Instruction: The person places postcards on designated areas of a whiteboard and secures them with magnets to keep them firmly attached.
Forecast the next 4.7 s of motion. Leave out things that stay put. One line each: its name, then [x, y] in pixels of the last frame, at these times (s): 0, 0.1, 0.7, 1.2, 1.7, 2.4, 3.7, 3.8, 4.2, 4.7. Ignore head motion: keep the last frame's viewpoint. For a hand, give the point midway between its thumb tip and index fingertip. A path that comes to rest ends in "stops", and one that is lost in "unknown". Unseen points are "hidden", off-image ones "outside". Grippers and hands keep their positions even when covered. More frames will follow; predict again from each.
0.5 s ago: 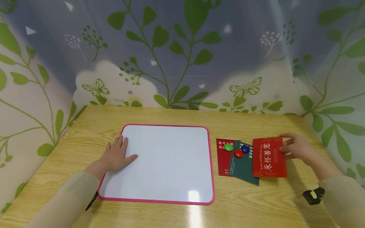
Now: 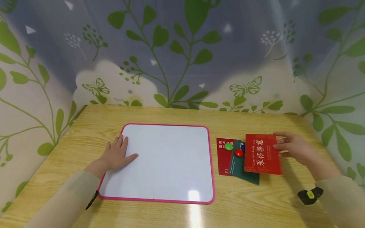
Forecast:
bright red postcard with gold decoration: [262, 154] [258, 153] [226, 154] [208, 155] [197, 156] [195, 158] stops
right hand: [268, 137] [264, 137] [234, 137] [217, 138] [206, 138] [212, 138] [238, 139] [239, 140] [243, 145] [242, 147]

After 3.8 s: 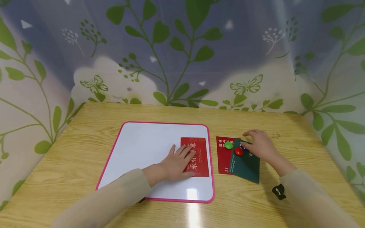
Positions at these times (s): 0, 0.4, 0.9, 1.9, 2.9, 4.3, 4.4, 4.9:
blue round magnet: [244, 147] [244, 147] [245, 146] [237, 139] [196, 136] [194, 139] stops
right hand: [239, 138] [243, 144] [242, 146] [234, 139] [196, 136] [207, 133] [211, 133] [233, 137]

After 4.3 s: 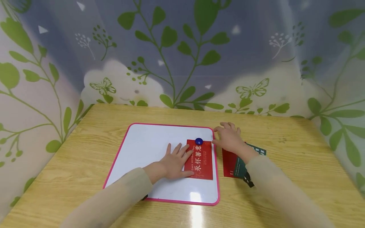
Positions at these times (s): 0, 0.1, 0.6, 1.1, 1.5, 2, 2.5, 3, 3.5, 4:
dark green postcard: [244, 166] [244, 166] [244, 166] [244, 166] [254, 165] [253, 165] [252, 164] [259, 161] [269, 159] [258, 155]
right hand: [212, 135] [216, 135] [239, 140] [250, 149] [252, 155] [254, 155] [256, 149] [265, 145] [273, 142] [263, 138]

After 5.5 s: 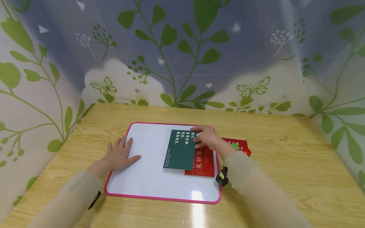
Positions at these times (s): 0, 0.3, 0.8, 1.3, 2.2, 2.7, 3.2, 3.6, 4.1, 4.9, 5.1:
dark green postcard: [180, 149] [173, 152] [169, 153] stops
red round magnet: [247, 152] [247, 152] [247, 152] [247, 152] [247, 152] [247, 152] [246, 151] [244, 149] [230, 141] [191, 132] [182, 133]
right hand: [192, 133] [183, 135] [180, 135] [193, 130] [235, 133] [242, 143] [242, 150] [241, 148] [228, 141] [191, 132] [183, 134]

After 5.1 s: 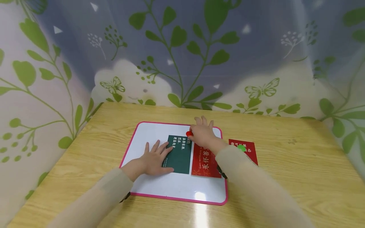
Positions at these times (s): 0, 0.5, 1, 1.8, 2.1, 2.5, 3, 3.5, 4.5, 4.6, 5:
red round magnet: [189, 134] [180, 137] stops
green round magnet: [242, 148] [242, 148] [242, 148] [242, 148] [242, 148] [242, 148] [242, 148] [242, 148] [243, 147] [244, 146] [250, 146]
right hand: [190, 134] [180, 136] [180, 137] [195, 132] [207, 132] [221, 134] [236, 137] [246, 147] [250, 147] [251, 146] [257, 144]

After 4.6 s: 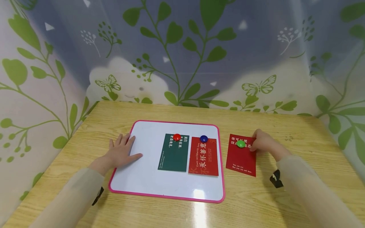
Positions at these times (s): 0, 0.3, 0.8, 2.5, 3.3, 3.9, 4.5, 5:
dark red postcard with white text: [242, 155] [248, 155] [258, 155] [261, 156] [239, 142] [193, 140] [158, 146] [149, 146]
green round magnet: [241, 144] [247, 144] [254, 145] [230, 145] stops
right hand: [248, 143] [254, 142] [262, 141] [264, 139] [249, 126] [205, 124] [170, 129] [162, 129]

